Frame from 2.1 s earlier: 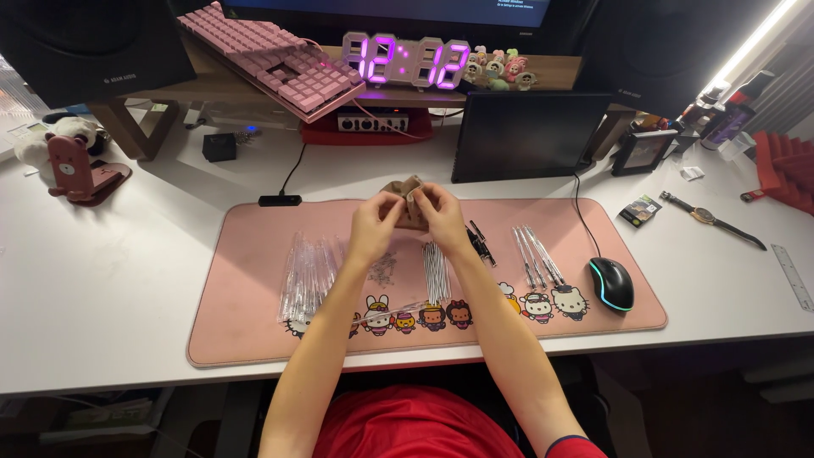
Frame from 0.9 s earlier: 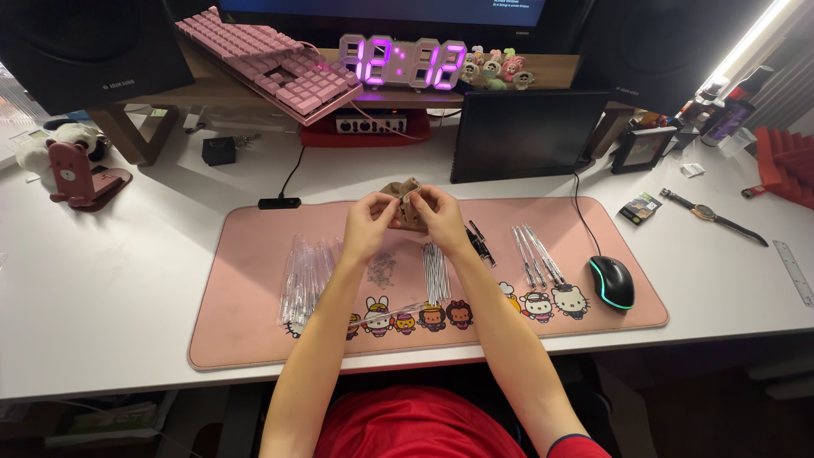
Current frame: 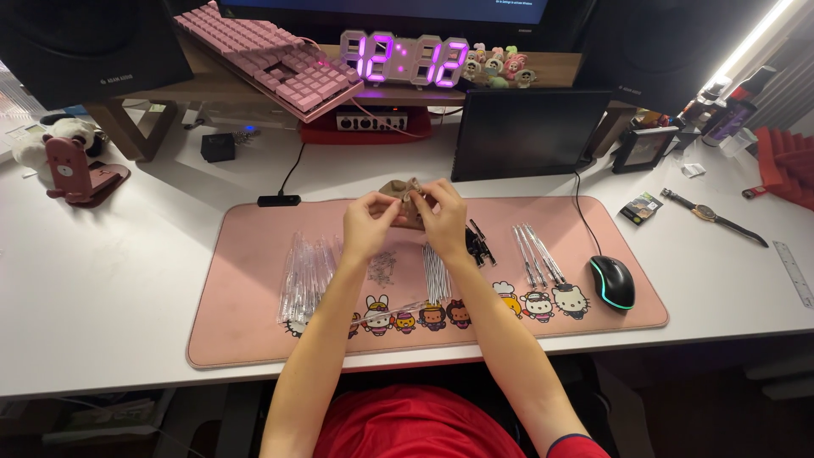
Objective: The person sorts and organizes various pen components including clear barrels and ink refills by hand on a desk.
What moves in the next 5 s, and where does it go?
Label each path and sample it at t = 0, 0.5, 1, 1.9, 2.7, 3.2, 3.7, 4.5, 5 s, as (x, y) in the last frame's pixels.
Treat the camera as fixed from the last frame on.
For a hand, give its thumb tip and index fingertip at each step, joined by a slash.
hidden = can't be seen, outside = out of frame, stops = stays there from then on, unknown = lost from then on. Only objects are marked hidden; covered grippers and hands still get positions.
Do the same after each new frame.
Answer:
clear pen barrel with refill: (388, 313) (388, 313) (388, 313) hidden (395, 231) (394, 233) (391, 233) (397, 240) (398, 237)
black pen clicker piece: (404, 197) (390, 186) (423, 193) (429, 188) (427, 191) (426, 191) (412, 199) stops
left hand: (400, 202)/(399, 199) (385, 191)/(384, 188) (421, 229)/(405, 217) (416, 292)/(409, 285) (407, 220)/(407, 212) (408, 220)/(407, 214) (404, 214)/(403, 208) (408, 221)/(412, 216) (407, 220)/(413, 217)
right hand: (413, 189)/(414, 189) (402, 199)/(397, 185) (431, 184)/(429, 175) (442, 179)/(439, 175) (438, 179)/(436, 171) (438, 180)/(435, 171) (416, 190)/(414, 181) (414, 193)/(403, 187) (423, 195)/(410, 187)

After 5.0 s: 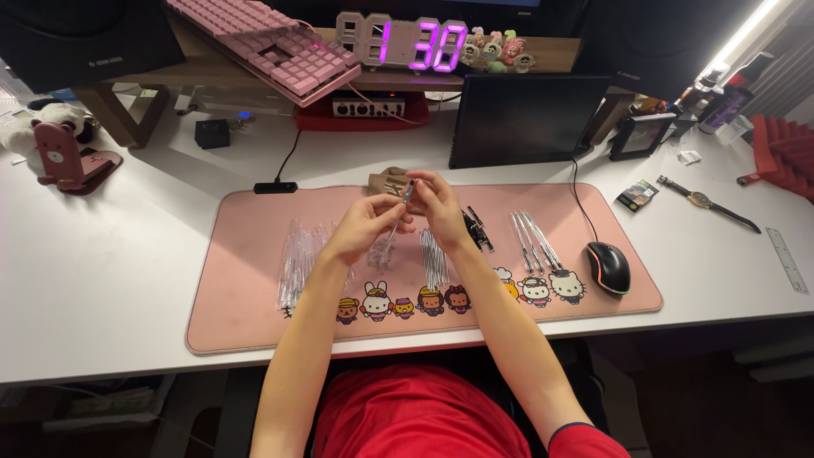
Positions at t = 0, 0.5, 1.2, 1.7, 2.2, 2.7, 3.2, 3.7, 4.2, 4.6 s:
brown cloth: (394, 186) (394, 186) (394, 186) (394, 186) (394, 186) (394, 186) (399, 189) (387, 185) (397, 181) (398, 169)
clear pen barrel with refill: (396, 223) (391, 221) (390, 223) (511, 200) (520, 246) (512, 239) stops
black pen clicker piece: (410, 190) (407, 191) (408, 195) (527, 205) (533, 271) (519, 263) stops
clear pen barrel: hidden hidden hidden hidden hidden hidden hidden hidden (332, 201) (402, 154)
left hand: (405, 206)/(410, 202) (402, 202)/(407, 197) (407, 205)/(410, 197) (388, 200)/(394, 199) (344, 208)/(346, 204) (286, 257)/(269, 268) (300, 255)/(281, 264) (284, 249)/(272, 265) (340, 185)/(341, 196) (399, 175)/(395, 181)
right hand: (420, 181)/(407, 173) (417, 184)/(407, 176) (408, 187)/(403, 178) (515, 209)/(524, 201) (515, 264)/(519, 254) (389, 210)/(390, 194) (370, 192)/(373, 188) (381, 191)/(387, 186) (410, 156)/(406, 158) (397, 163)/(391, 162)

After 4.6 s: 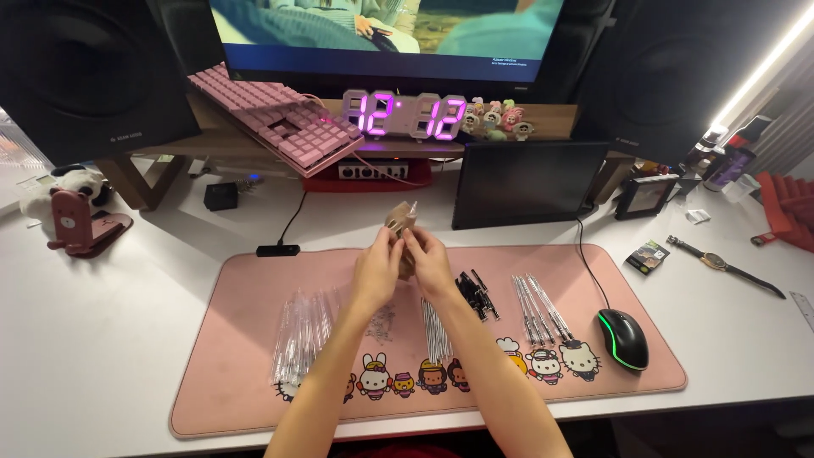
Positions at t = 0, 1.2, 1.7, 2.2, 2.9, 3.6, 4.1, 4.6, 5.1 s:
clear pen barrel: (406, 221) (407, 228) (407, 232) (395, 251) (383, 239) (402, 236) (401, 253) stops
left hand: (403, 242)/(399, 247) (394, 252)/(389, 259) (398, 255)/(391, 264) (388, 258)/(385, 269) (380, 237)/(381, 238) (401, 244)/(401, 250) (401, 252)/(404, 262) (405, 256)/(402, 257) (404, 254)/(402, 254)
right hand: (401, 230)/(395, 227) (398, 227)/(393, 233) (406, 224)/(402, 229) (423, 218)/(418, 221) (419, 223)/(415, 231) (409, 231)/(408, 229) (417, 227)/(413, 219) (423, 223)/(417, 217) (415, 228)/(410, 221)

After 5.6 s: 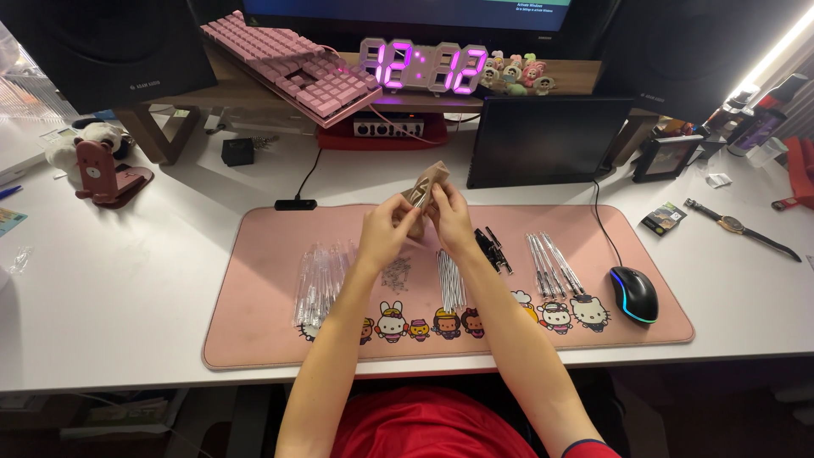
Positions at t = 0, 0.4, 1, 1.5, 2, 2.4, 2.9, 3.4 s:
brown cloth: (425, 197) (428, 196) (427, 198) (428, 196) (422, 196) (415, 210) (412, 205) (413, 218)
clear pen barrel: (418, 204) (421, 202) (420, 204) (418, 203) (413, 195) (400, 178) (402, 177) (416, 181)
left hand: (421, 211)/(418, 212) (419, 214)/(414, 216) (420, 214)/(415, 215) (418, 213)/(415, 217) (413, 204)/(412, 206) (396, 194)/(397, 197) (398, 193)/(398, 194) (412, 199)/(411, 204)
right hand: (432, 185)/(426, 177) (440, 181)/(437, 174) (439, 182)/(435, 173) (437, 182)/(437, 175) (426, 185)/(423, 177) (426, 193)/(426, 181) (403, 216)/(400, 208) (416, 192)/(413, 183)

